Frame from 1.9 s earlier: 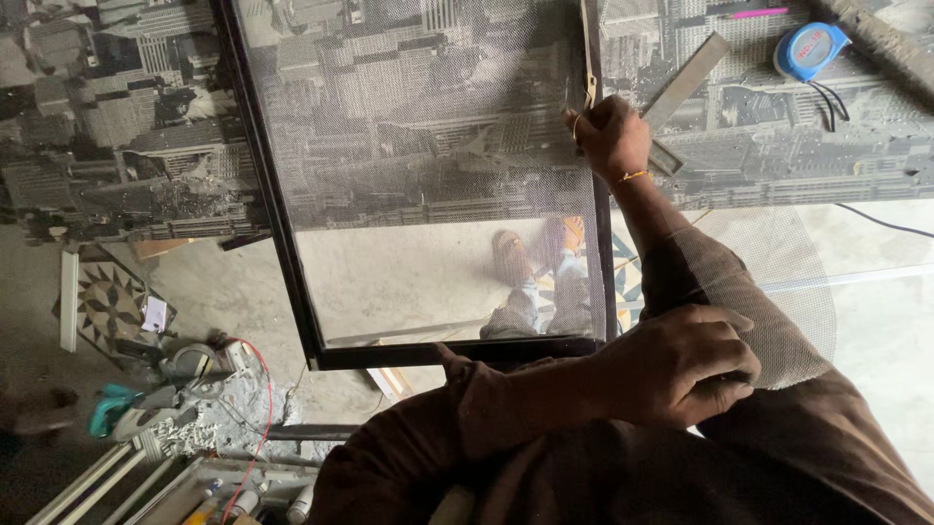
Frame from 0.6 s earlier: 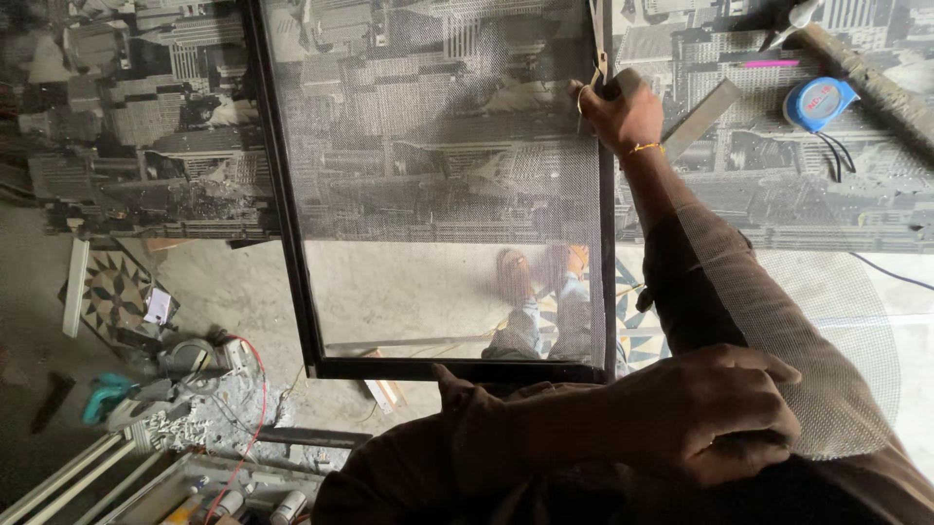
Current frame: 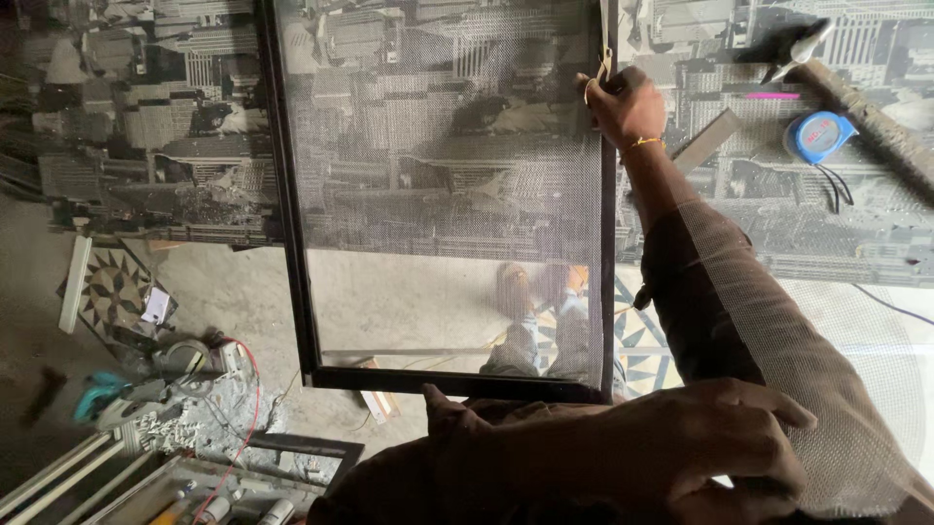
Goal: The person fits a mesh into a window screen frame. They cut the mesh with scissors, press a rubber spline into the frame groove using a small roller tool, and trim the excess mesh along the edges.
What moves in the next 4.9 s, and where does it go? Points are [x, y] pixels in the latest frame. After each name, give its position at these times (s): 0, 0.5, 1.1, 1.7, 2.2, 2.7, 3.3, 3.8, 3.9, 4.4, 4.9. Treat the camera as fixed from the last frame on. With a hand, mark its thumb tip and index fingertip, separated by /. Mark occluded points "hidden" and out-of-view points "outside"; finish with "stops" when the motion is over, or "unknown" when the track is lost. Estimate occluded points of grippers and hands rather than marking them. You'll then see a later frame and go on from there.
black window screen frame with mesh: [450, 175] [450, 175] [450, 175] [450, 175] [450, 175] [450, 175] [348, 171] [288, 312] [277, 326] [209, 344] [150, 394]
brass-handled scissors: [606, 63] [596, 1] outside outside outside outside [578, 185] outside outside outside outside
long strip of excess mesh: [781, 343] [780, 259] [799, 126] outside outside outside [730, 187] stops
left hand: outside/[781, 495] [741, 464]/[745, 441] [785, 398]/[803, 369] [849, 317]/[876, 261] outside [772, 373]/[812, 246] [330, 497]/[276, 497] outside outside outside outside
right hand: [581, 77]/[603, 99] [573, 22]/[591, 41] outside outside outside outside [583, 203]/[576, 222] outside outside outside outside

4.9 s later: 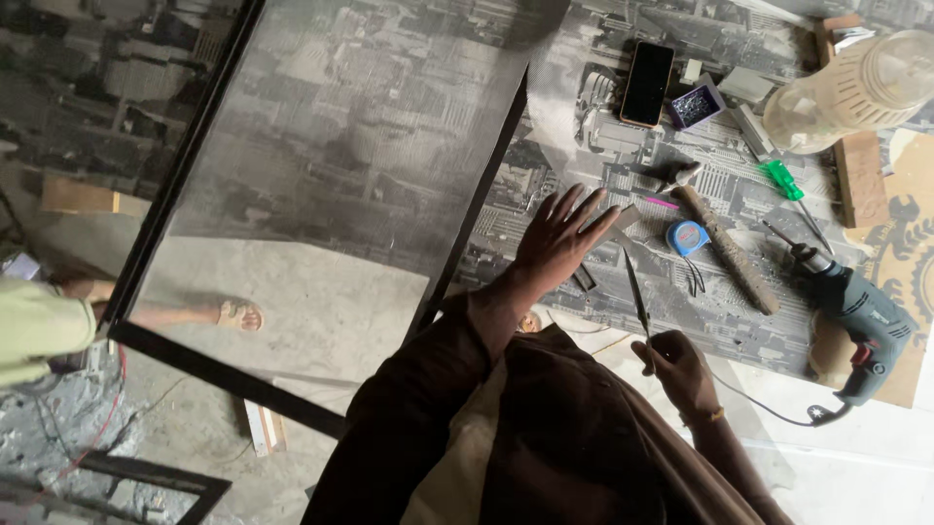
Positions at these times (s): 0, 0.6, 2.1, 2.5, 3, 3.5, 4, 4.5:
brass-handled scissors: [645, 321] [595, 258] [560, 108] [556, 104] [551, 118] [551, 123] [556, 82] [570, 86]
long strip of excess mesh: [576, 168] [747, 135] [647, 146] [645, 153] [633, 156] [615, 174] [670, 171] [683, 151]
left hand: [579, 237]/[610, 208] [714, 107]/[711, 88] [776, 185]/[788, 161] [778, 198]/[791, 176] [750, 199]/[758, 192] [607, 176]/[596, 168] [641, 147]/[629, 148] [657, 127]/[647, 126]
right hand: [634, 346]/[645, 348] [610, 293]/[598, 304] [568, 116]/[546, 139] [558, 111]/[545, 145] [543, 125]/[537, 154] [538, 135]/[563, 148] [548, 102]/[549, 114] [568, 96]/[562, 119]

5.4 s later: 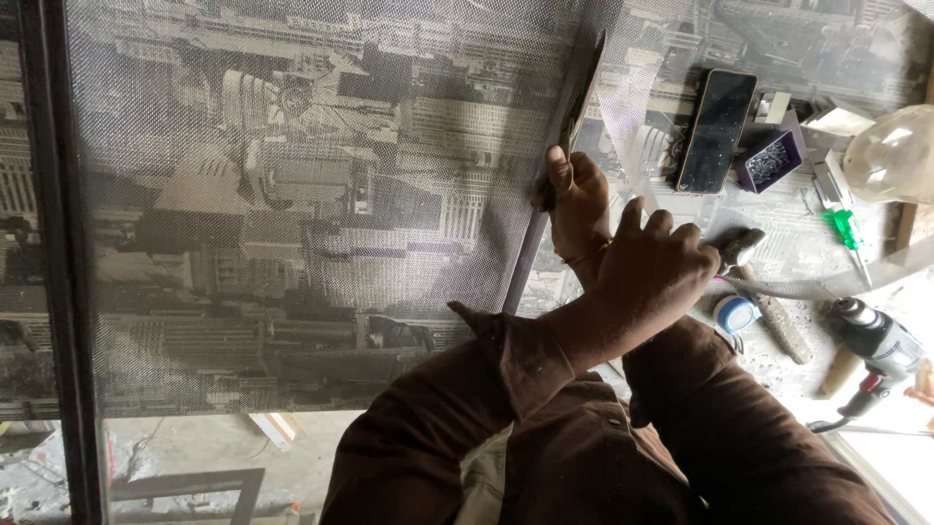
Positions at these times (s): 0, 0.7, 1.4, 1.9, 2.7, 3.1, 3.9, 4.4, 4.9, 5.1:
brass-handled scissors: [569, 134] [597, 79] [602, 57] [619, 12] outside outside outside outside outside outside
long strip of excess mesh: [722, 270] [700, 190] [713, 169] [733, 148] [764, 124] [784, 105] [775, 97] [802, 77] [821, 116] [841, 103]
left hand: [697, 267]/[682, 268] [754, 272]/[755, 260] [767, 276]/[770, 264] [798, 285]/[805, 270] [837, 296]/[850, 280] [859, 297]/[885, 272] [837, 289]/[861, 273] [846, 297]/[891, 276] [850, 279]/[898, 239] [867, 333]/[910, 315]
right hand: [558, 152]/[550, 177] [595, 92]/[581, 124] [598, 71]/[586, 105] [611, 20]/[597, 59] outside/[611, 25] outside/[628, 17] outside/[609, 5] outside outside outside/[634, 20]

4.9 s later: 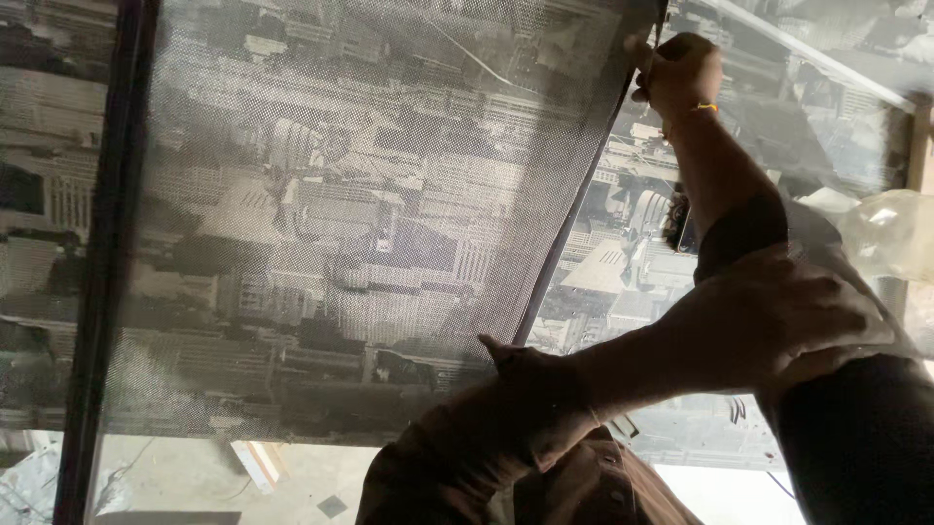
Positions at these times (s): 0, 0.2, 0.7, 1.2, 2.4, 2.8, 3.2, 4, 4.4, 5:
black window screen frame with mesh: [347, 226] [347, 226] [347, 226] [347, 226] [347, 226] [364, 266] [353, 291] [311, 263] [280, 216] [280, 176]
brass-handled scissors: [655, 36] [660, 88] [677, 254] [694, 405] [711, 428] stops
long strip of excess mesh: [810, 226] [826, 217] [841, 330] [841, 493] hidden hidden hidden hidden hidden hidden
left hand: [843, 369]/[881, 337] [861, 420]/[898, 406] [758, 524]/outside outside [490, 508]/[473, 485] [359, 505]/[383, 484] outside outside outside outside
right hand: [633, 40]/[649, 63] [635, 108]/[648, 126] [652, 414]/[671, 412] [787, 500]/[726, 437] [674, 454]/[661, 437] [589, 340]/[576, 326] [541, 286]/[499, 287] [475, 392]/[462, 382] [434, 386]/[427, 373] [402, 376]/[393, 379]

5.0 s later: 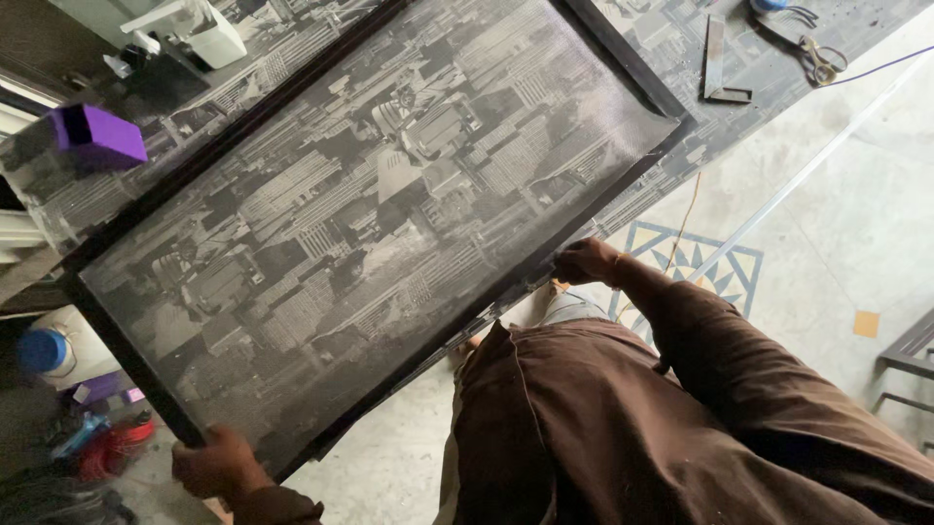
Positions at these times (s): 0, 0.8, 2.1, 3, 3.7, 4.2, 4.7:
black window screen frame with mesh: [372, 211] [478, 140] [462, 166] stops
left hand: [206, 424]/[179, 444] [649, 159]/[645, 139] [663, 137]/[653, 130] [617, 166]/[614, 166] [600, 184]/[601, 181] [592, 190]/[592, 186] [589, 187]/[586, 184]
right hand: [559, 253]/[556, 265] [677, 142]/[671, 124] [655, 133]/[653, 117] [647, 153]/[641, 139] [649, 149]/[647, 135] [651, 155]/[644, 135] [621, 172]/[624, 155]

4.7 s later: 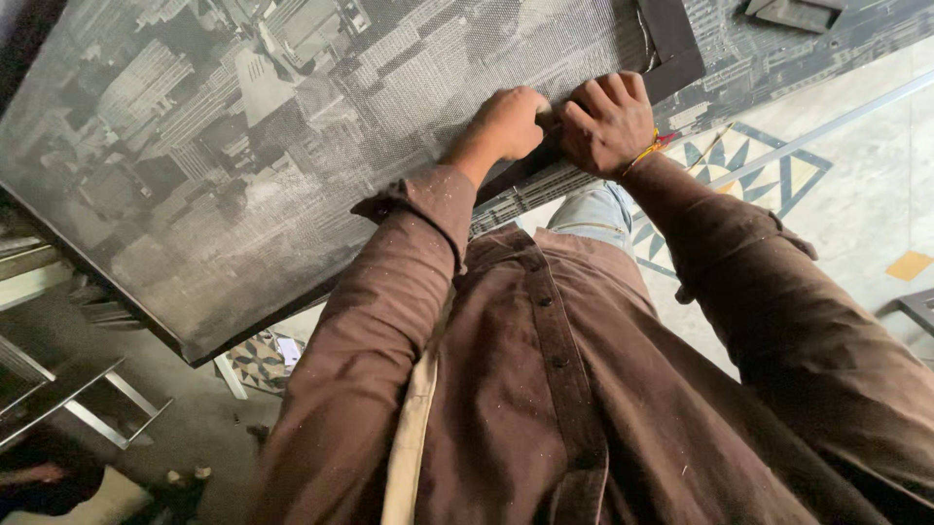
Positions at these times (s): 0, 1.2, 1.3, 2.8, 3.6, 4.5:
brass-handled scissors: hidden hidden hidden [815, 64] [632, 123] outside
left hand: [536, 129]/[536, 121] [467, 180]/[470, 169] [462, 182]/[465, 171] [556, 136]/[549, 133] [556, 134]/[550, 129] [517, 264]/[498, 231]
right hand: [566, 131]/[572, 112] [573, 135]/[584, 109] [568, 135]/[578, 107] [812, 129]/[850, 79] [659, 151]/[659, 102] [871, 31]/[905, 18]

